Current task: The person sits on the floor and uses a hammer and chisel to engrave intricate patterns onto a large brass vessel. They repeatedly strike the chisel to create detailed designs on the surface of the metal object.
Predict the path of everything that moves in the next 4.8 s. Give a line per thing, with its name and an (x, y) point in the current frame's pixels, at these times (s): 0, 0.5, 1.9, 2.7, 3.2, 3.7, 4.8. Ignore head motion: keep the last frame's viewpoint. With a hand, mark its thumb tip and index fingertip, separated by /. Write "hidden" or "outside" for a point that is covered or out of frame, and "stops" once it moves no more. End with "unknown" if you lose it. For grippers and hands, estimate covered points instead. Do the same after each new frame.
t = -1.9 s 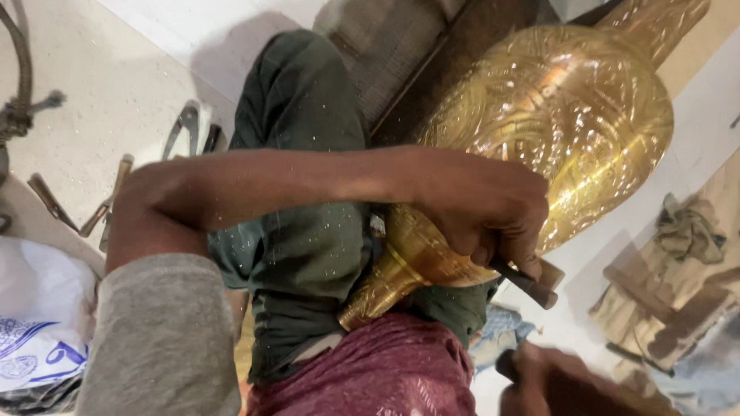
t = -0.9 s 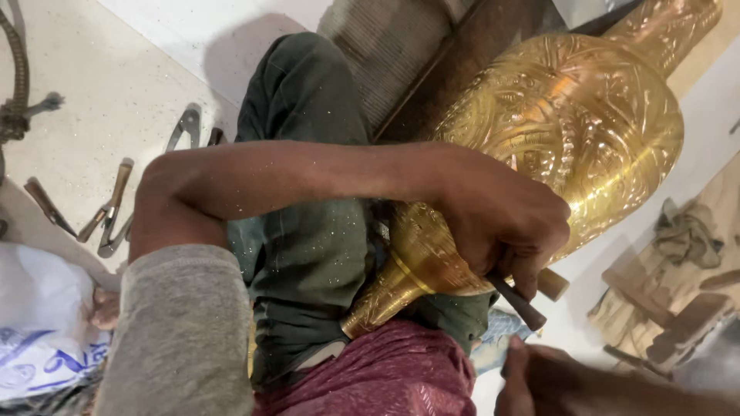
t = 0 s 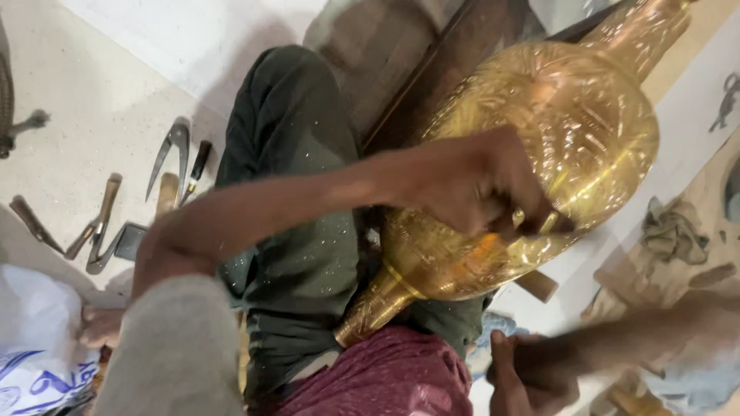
dark metal chisel: (541, 225) (607, 239) (572, 319) (567, 319) (574, 324) (566, 320) (554, 317)
wooden mallet stick: (624, 337) (550, 326) (581, 332) (586, 379) (534, 346) (564, 307) (543, 317)
left hand: (510, 217)/(547, 241) (548, 247)/(629, 227) (553, 297)/(566, 301) (546, 300)/(558, 306) (548, 297)/(561, 297) (547, 290)/(551, 303) (534, 289)/(545, 311)
right hand: (511, 338)/(523, 335) (459, 377)/(482, 355) (493, 355)/(518, 354) (497, 339)/(522, 339) (501, 337)/(510, 341) (487, 330)/(496, 330) (481, 316)/(482, 322)

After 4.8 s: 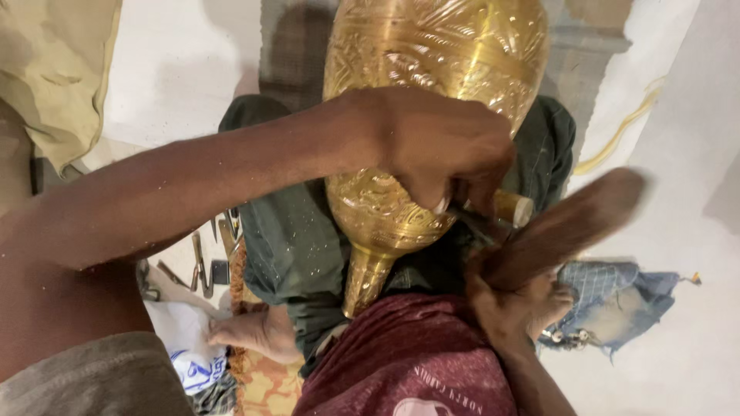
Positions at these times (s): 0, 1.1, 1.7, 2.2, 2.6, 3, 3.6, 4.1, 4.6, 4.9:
dark metal chisel: (474, 221) (462, 221) (462, 224) (453, 224) (450, 223) (364, 80) (418, 94) (428, 95) (416, 83) (414, 84)
wooden mallet stick: (561, 231) (607, 329) (598, 320) (556, 331) (522, 274) (577, 253) (572, 105) outside outside (481, 8)
left hand: (432, 197)/(461, 218) (440, 207)/(459, 193) (428, 193)/(420, 177) (434, 206)/(427, 182) (410, 180)/(407, 168) (368, 98)/(367, 53) (378, 114)/(400, 85) (384, 119)/(411, 93) (380, 123)/(405, 66) (378, 124)/(398, 75)
right hand: (471, 251)/(484, 259) (470, 228)/(466, 220) (467, 238)/(469, 232) (468, 230)/(471, 240) (467, 231)/(476, 229) (470, 267)/(491, 256) (517, 246)/(543, 220) (594, 203)/(619, 175) (577, 131)/(589, 102) (586, 150)/(591, 129)

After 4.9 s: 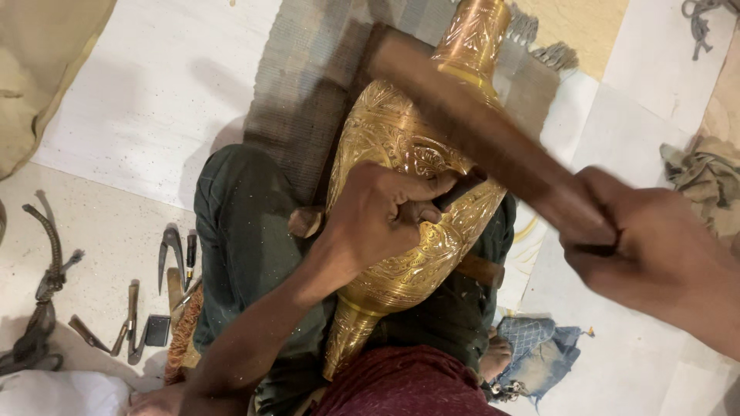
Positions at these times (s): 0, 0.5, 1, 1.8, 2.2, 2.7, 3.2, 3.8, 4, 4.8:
dark metal chisel: (458, 191) (440, 185) (428, 186) (410, 192) (405, 199) (396, 200) (393, 209) (394, 216) (396, 225) (381, 196)
wooden mallet stick: (491, 139) (512, 95) (528, 77) (422, 132) (417, 154) (387, 136) (406, 89) (358, 165) (361, 183) (624, 191)
left hand: (422, 214)/(446, 182) (403, 221)/(428, 168) (403, 215)/(418, 170) (397, 217)/(402, 182) (392, 222)/(398, 184) (387, 226)/(396, 200) (388, 234)/(383, 191) (387, 230)/(377, 198) (393, 231)/(378, 200) (402, 208)/(383, 169)
right hand: (565, 249)/(569, 235) (569, 216)/(562, 203) (561, 213)/(570, 182) (554, 206)/(555, 187) (551, 206)/(552, 195) (520, 204)/(516, 186) (502, 210)/(508, 198) (526, 228)/(518, 178) (525, 229)/(518, 191) (519, 278)/(539, 259)

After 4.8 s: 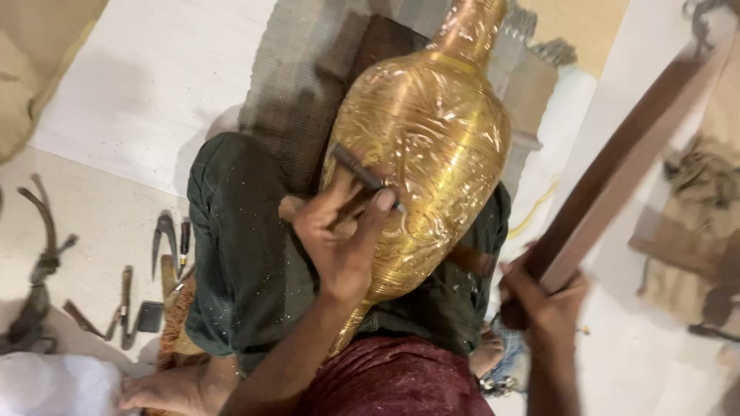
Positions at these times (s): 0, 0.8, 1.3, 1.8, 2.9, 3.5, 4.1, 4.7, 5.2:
dark metal chisel: (364, 176) (507, 271) (484, 284) (475, 282) (473, 282) (473, 281) (475, 280) stops
wooden mallet stick: (613, 179) (534, 282) (548, 373) (541, 377) (516, 374) (486, 354) (468, 332) (515, 387) (493, 363)
left hand: (385, 189)/(366, 149) (490, 268)/(499, 271) (470, 269)/(468, 259) (460, 259)/(464, 250) (457, 254)/(461, 249) (463, 257)/(463, 260) (460, 246)/(468, 243) (457, 255)/(463, 245) (457, 250)/(463, 248)
right hand: (506, 266)/(528, 249) (459, 304)/(474, 301) (487, 280)/(507, 275) (490, 285)/(500, 284) (472, 281)/(487, 285) (470, 283)/(481, 290) (467, 285)/(476, 288) (474, 288)/(483, 299) (462, 284)/(466, 297)

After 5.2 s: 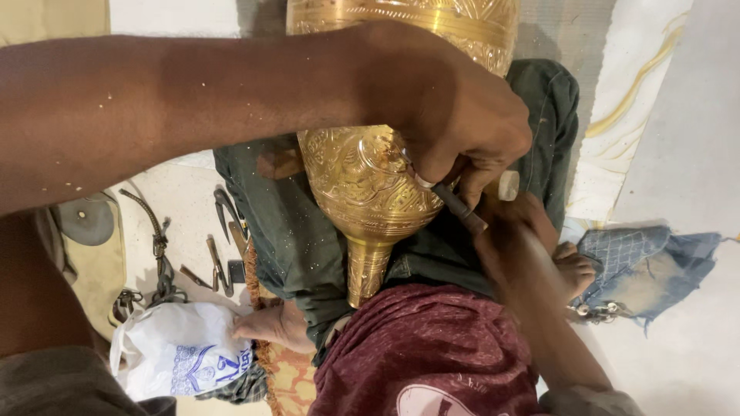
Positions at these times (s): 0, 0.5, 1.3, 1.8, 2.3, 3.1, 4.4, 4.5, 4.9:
dark metal chisel: (453, 205) (451, 201) (454, 201) (455, 194) (457, 187) (458, 176) (447, 141) (444, 139) (441, 130)
wooden mallet stick: (538, 295) (487, 250) (560, 323) (598, 316) (607, 312) (517, 211) (648, 225) (608, 227) (651, 244)
left hand: (421, 162)/(420, 157) (419, 168)/(421, 160) (420, 172)/(418, 170) (419, 159)/(408, 157) (423, 151)/(411, 141) (415, 145)/(439, 161) (410, 128)/(420, 142) (399, 123)/(447, 135) (392, 114)/(430, 129)
right hand: (492, 202)/(498, 216) (479, 200)/(493, 205) (498, 209)/(514, 214) (496, 207)/(510, 211) (494, 201)/(507, 197) (474, 200)/(486, 196) (494, 229)/(508, 228) (487, 232)/(507, 231) (509, 232)/(526, 229)

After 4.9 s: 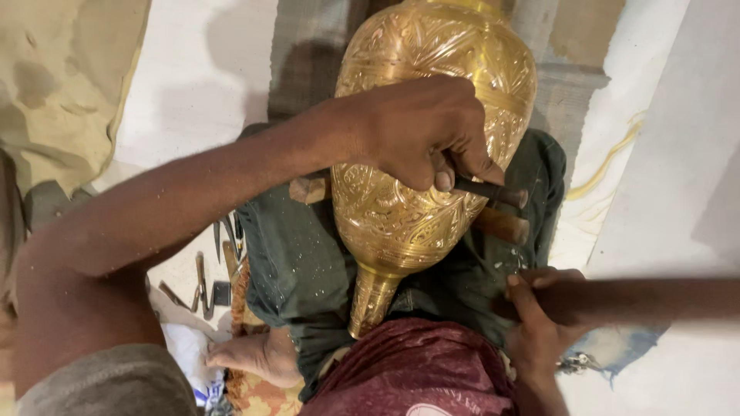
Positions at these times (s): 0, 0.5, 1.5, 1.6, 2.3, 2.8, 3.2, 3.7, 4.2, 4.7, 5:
dark metal chisel: (486, 191) (478, 173) (455, 151) (447, 148) (431, 137) (418, 133) (402, 130) (393, 123) (385, 120) (382, 118) (368, 121)
wooden mallet stick: (636, 300) (642, 305) (670, 204) (559, 135) (593, 179) (496, 93) (629, 41) (522, 124) (452, 50) (397, 47) outside
left hand: (445, 173)/(476, 189) (437, 168)/(434, 172) (405, 152)/(452, 124) (399, 152)/(446, 126) (386, 148)/(421, 123) (377, 147)/(409, 130) (363, 151)/(392, 123) (359, 155)/(380, 121) (349, 158)/(370, 115) (360, 147)/(370, 115) (349, 156)/(357, 114)
right hand: (516, 281)/(531, 279) (533, 282)/(552, 275) (553, 239)/(576, 226) (552, 251)/(567, 230) (555, 227)/(571, 215) (543, 225)/(554, 221) (519, 185)/(535, 171) (513, 179)/(524, 159) (545, 176)/(549, 153) (481, 155)/(487, 136) (513, 138)/(533, 124)

